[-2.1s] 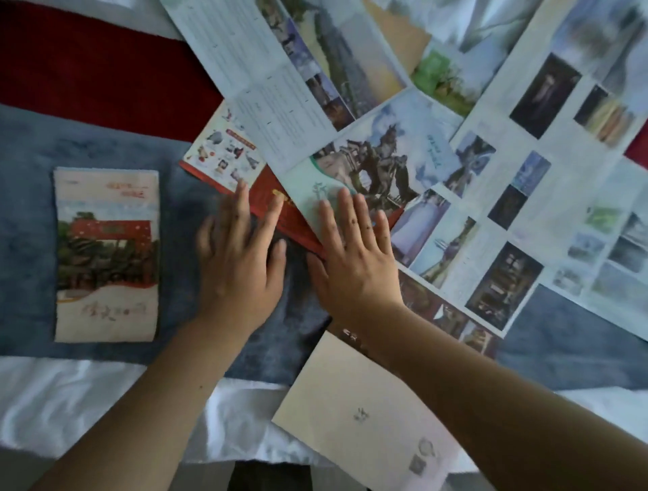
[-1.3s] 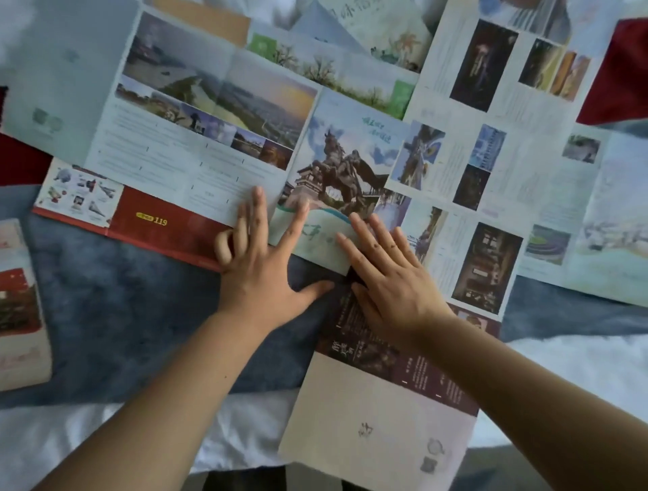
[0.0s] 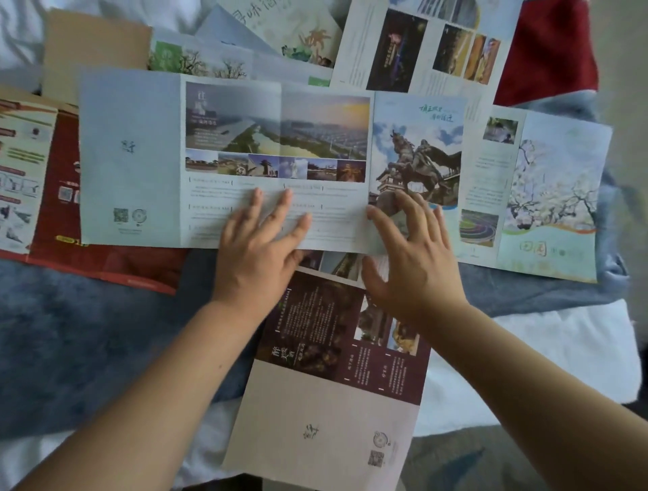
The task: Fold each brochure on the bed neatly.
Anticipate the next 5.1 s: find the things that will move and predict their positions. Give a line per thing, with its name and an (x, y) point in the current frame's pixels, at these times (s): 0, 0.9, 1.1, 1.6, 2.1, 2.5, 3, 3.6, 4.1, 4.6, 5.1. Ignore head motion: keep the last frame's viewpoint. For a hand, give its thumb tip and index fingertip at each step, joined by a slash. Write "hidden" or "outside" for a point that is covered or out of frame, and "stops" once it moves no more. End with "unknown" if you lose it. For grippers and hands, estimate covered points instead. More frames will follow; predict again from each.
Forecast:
light blue brochure with horse statue cover: (275, 167) (322, 174) (286, 170) (229, 172) (194, 175) (232, 175) (249, 177) (250, 175) (250, 178) (245, 183) (192, 162)
left hand: (298, 251)/(302, 213) (290, 235)/(259, 186) (258, 237)/(221, 191) (175, 236)/(108, 195) (194, 238)/(135, 170) (251, 225)/(211, 171) (254, 217)/(224, 177) (247, 215)/(222, 179) (246, 217)/(225, 180) (248, 218)/(206, 180) (218, 204)/(180, 164)
right hand: (366, 258)/(375, 206) (337, 236)/(364, 189) (302, 233)/(320, 184) (248, 241)/(265, 190) (194, 256)/(187, 203) (253, 261)/(242, 211) (272, 255)/(277, 207) (273, 246)/(264, 211) (321, 244)/(288, 201) (290, 263)/(295, 208) (224, 241)/(225, 193)

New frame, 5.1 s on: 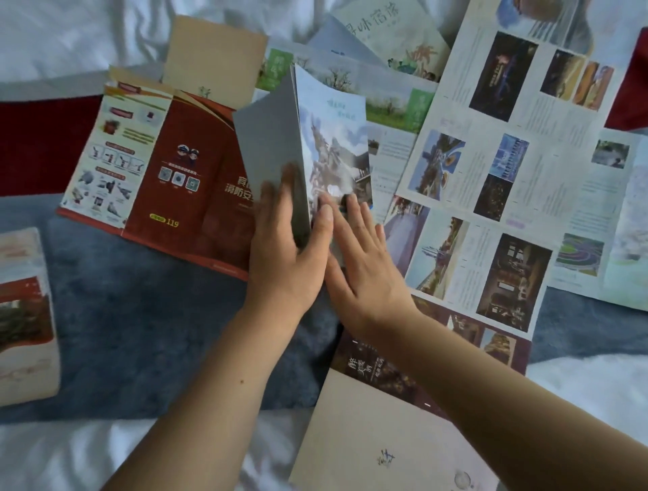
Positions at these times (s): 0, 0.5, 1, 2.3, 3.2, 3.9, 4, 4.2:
light blue brochure with horse statue cover: (306, 162) (197, 161) (197, 192) (14, 303) (34, 298) (49, 296) (43, 303) (6, 314)
left hand: (326, 205)/(290, 163) (221, 241)/(196, 158) (211, 258)/(201, 206) outside (26, 336)/outside (35, 339)/outside (32, 351)/outside (52, 295)/(21, 267)
right hand: (326, 243)/(329, 195) (236, 269)/(230, 212) (223, 274)/(218, 220) (19, 371)/(2, 322) (15, 354)/(20, 297) (39, 337)/(21, 296) (45, 334)/(15, 296) (69, 328)/(51, 292)

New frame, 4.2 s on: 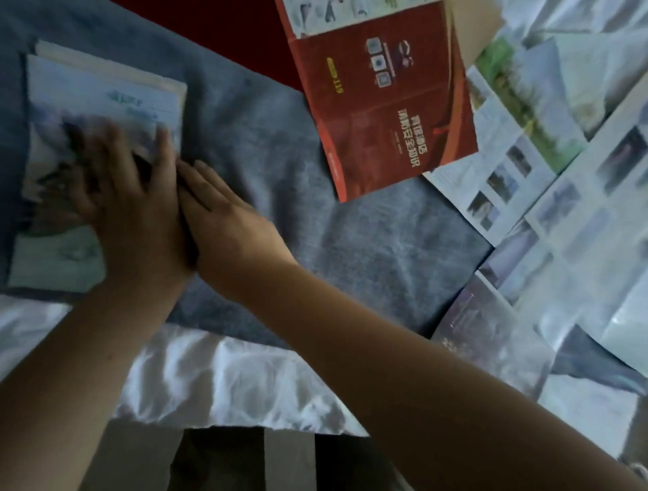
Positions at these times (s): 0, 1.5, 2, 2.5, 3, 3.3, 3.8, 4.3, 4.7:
red fire safety brochure: (380, 66) (476, 180) (476, 189) (426, 187) (419, 173) (401, 158) (411, 156) (420, 161) (405, 176)
left hand: (183, 177)/(154, 126) (464, 209)/(433, 142) (474, 193)/(463, 176) (410, 199)/(412, 143) (421, 200)/(400, 147) (421, 170)/(395, 116) (416, 170)/(413, 133) (440, 169)/(419, 124) (421, 170)/(435, 133)
right hand: (197, 224)/(178, 172) (481, 225)/(517, 196) (465, 232)/(489, 192) (432, 232)/(458, 192) (423, 208)/(437, 172) (414, 191)/(426, 148) (406, 195)/(439, 149) (444, 186)/(441, 155) (429, 186)/(412, 148)

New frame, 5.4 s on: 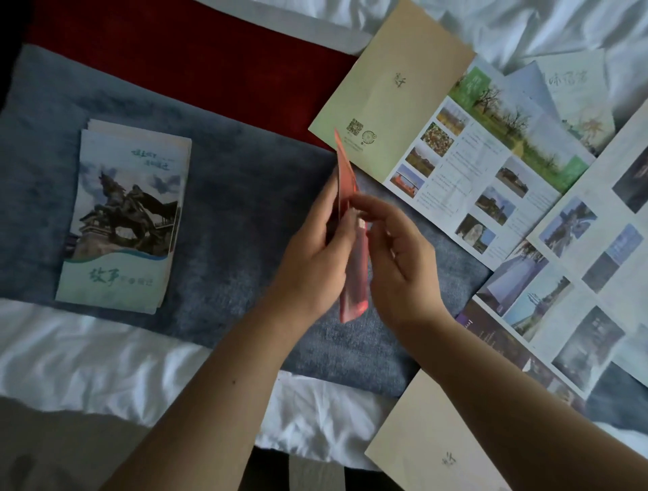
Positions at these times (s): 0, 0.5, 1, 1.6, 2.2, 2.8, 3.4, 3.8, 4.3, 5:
red fire safety brochure: (351, 228) (322, 224) (308, 201) (135, 206) (151, 214) (157, 209) (131, 221) stops
long brochure with wine jar cover and brown panel: (577, 278) (577, 278) (577, 278) (577, 278) (577, 278) (577, 278) (577, 278) (577, 278) (577, 278) (524, 230)
long green and tan brochure with orchard photos: (521, 208) (521, 208) (521, 208) (521, 208) (521, 208) (521, 208) (521, 208) (521, 208) (520, 231) (511, 145)
left hand: (354, 212)/(346, 170) (317, 249)/(307, 202) (277, 222)/(274, 182) (65, 216)/(57, 174) (117, 243)/(118, 200) (135, 235)/(132, 198) (271, 239)/(244, 181) (415, 200)/(409, 149) (456, 273)/(442, 219) (490, 238)/(494, 192)
right hand: (372, 230)/(356, 201) (321, 272)/(336, 227) (298, 250)/(308, 207) (133, 264)/(124, 220) (145, 253)/(142, 203) (124, 255)/(157, 207) (299, 256)/(294, 206) (423, 245)/(438, 196) (455, 313)/(447, 276) (455, 312)/(490, 245)

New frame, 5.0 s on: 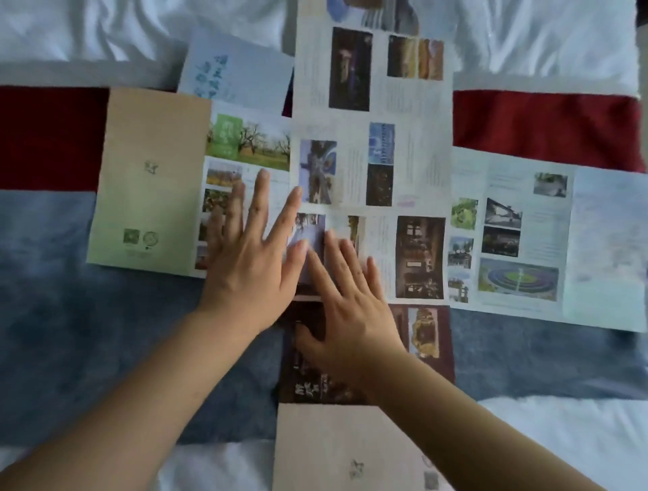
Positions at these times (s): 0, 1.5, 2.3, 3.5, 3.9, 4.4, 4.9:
long brochure with wine jar cover and brown panel: (370, 213) (336, 218) (355, 228) (373, 253) (374, 258) (360, 260) (351, 248)
left hand: (301, 238)/(293, 188) (254, 257)/(224, 208) (121, 275)/(48, 244) (235, 290)/(219, 240) (252, 295)/(207, 244) (116, 304)/(36, 238) (113, 302)/(55, 269)
right hand: (297, 324)/(310, 243) (316, 236)/(320, 249) (256, 256)/(274, 206) (308, 303)/(335, 244) (314, 303)/(337, 246) (316, 300)/(310, 251) (287, 287)/(290, 244)

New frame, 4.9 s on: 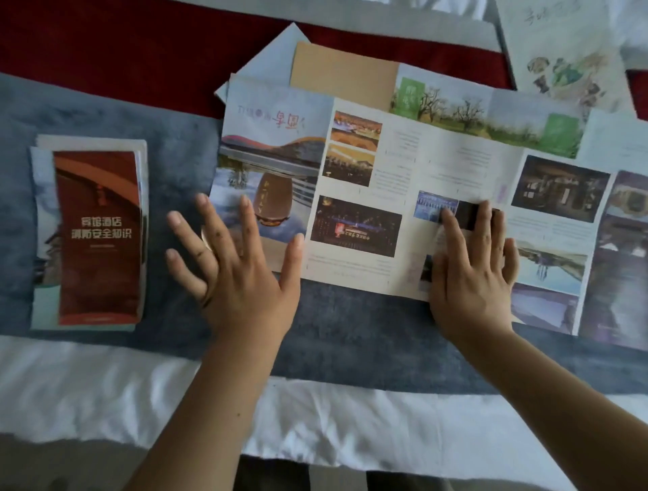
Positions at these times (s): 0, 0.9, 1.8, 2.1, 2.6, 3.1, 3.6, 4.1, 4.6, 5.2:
long brochure with wine jar cover and brown panel: (496, 225) (531, 235) outside (606, 227) (562, 206) (530, 189) (456, 197) (340, 320) (321, 311) (397, 201)
left hand: (296, 239)/(239, 200) (432, 222)/(392, 192) (569, 273)/(635, 244) (486, 219)/(516, 214) (406, 208)/(458, 177) (396, 189)/(343, 122) (262, 187)/(225, 116) (138, 216)/(130, 145) (250, 237)/(225, 183) (258, 200)/(218, 151)
right hand: (445, 253)/(454, 210) (447, 261)/(452, 217) (597, 278)/(643, 229) outside/(644, 219) (563, 207)/outside (457, 222)/(517, 149) (398, 236)/(405, 183) (346, 271)/(376, 210) (342, 294)/(331, 227) (374, 216)/(386, 169)

